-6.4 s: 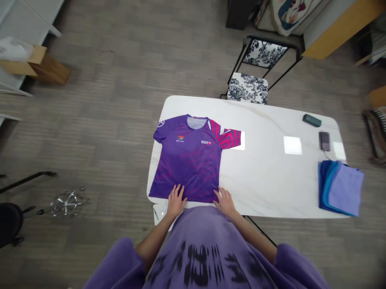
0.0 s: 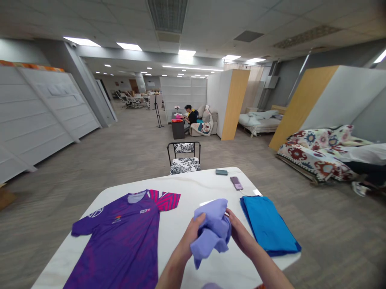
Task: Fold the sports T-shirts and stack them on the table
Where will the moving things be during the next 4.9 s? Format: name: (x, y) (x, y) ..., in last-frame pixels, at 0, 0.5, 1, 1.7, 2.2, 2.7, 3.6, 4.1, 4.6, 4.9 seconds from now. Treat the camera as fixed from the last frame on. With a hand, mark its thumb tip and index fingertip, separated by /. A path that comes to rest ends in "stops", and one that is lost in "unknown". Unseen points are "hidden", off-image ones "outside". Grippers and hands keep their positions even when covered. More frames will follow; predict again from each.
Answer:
lavender T-shirt with colorful print: (211, 230) (212, 262) (192, 288) outside outside outside (150, 288) outside outside outside
left hand: (204, 212)/(211, 216) (191, 239)/(182, 229) (154, 274)/(150, 258) (27, 282)/(62, 264) unknown
right hand: (228, 214)/(221, 211) (238, 227)/(237, 224) (217, 237)/(217, 221) (53, 275)/(72, 253) unknown

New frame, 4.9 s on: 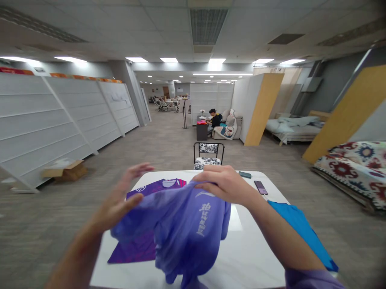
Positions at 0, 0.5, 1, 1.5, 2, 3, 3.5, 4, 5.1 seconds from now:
lavender T-shirt with colorful print: (184, 225) (157, 216) (152, 198) (177, 204) (192, 203) (230, 199) (210, 192) (192, 202) (153, 200)
left hand: (145, 192)/(148, 168) (136, 192)/(138, 195) (137, 172)/(134, 175) (150, 186)/(153, 177) (160, 167)/(156, 163) (203, 200)/(198, 199) (168, 189)/(169, 195) (156, 216)/(154, 217) (147, 169)/(146, 168)
right hand: (198, 186)/(192, 185) (183, 207)/(193, 202) (183, 179)/(192, 163) (212, 168)/(214, 168) (216, 162)/(214, 158) (239, 154)/(239, 161) (223, 156)/(223, 157) (210, 168)/(211, 167) (174, 166)/(176, 167)

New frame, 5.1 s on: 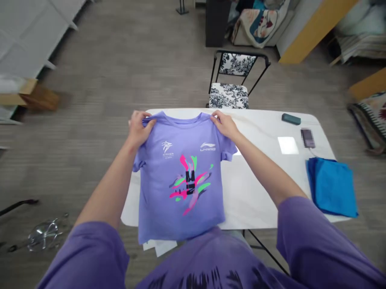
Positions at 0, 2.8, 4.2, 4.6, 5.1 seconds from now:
lavender T-shirt with colorful print: (183, 177) outside stops
blue sports T-shirt with chest logos: (334, 187) (335, 211) outside outside hidden
left hand: (154, 122)/(150, 118) outside/(341, 242) unknown
right hand: (211, 117)/(212, 118) outside outside unknown

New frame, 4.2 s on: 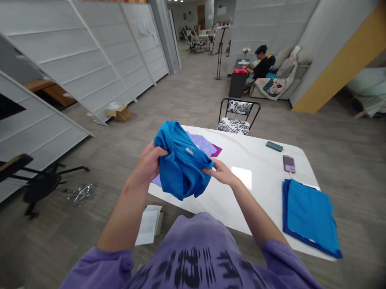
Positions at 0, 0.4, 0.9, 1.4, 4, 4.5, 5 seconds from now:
blue sports T-shirt with chest logos: (182, 162) (194, 178) (187, 192) (162, 176) (176, 159) stops
blue sports T-shirt with chest logos: (312, 217) (312, 217) (312, 217) (312, 217) (318, 207) (271, 186) (237, 178)
right hand: (201, 170)/(199, 167) (219, 164)/(216, 159) (225, 181)/(221, 178) (185, 145)/(185, 145) (317, 226)/(314, 228) (304, 214)/(293, 206) (248, 184)/(250, 180)

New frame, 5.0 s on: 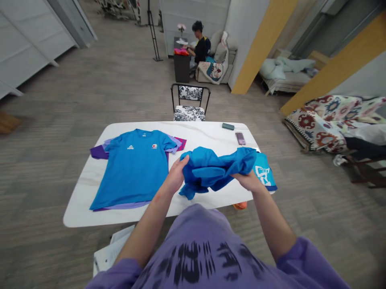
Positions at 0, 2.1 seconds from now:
blue sports T-shirt with chest logos: (214, 169) (103, 152)
left hand: (188, 155)/(194, 154) (20, 128)/(13, 137)
right hand: (229, 174)/(228, 168) (140, 126)/(144, 129)

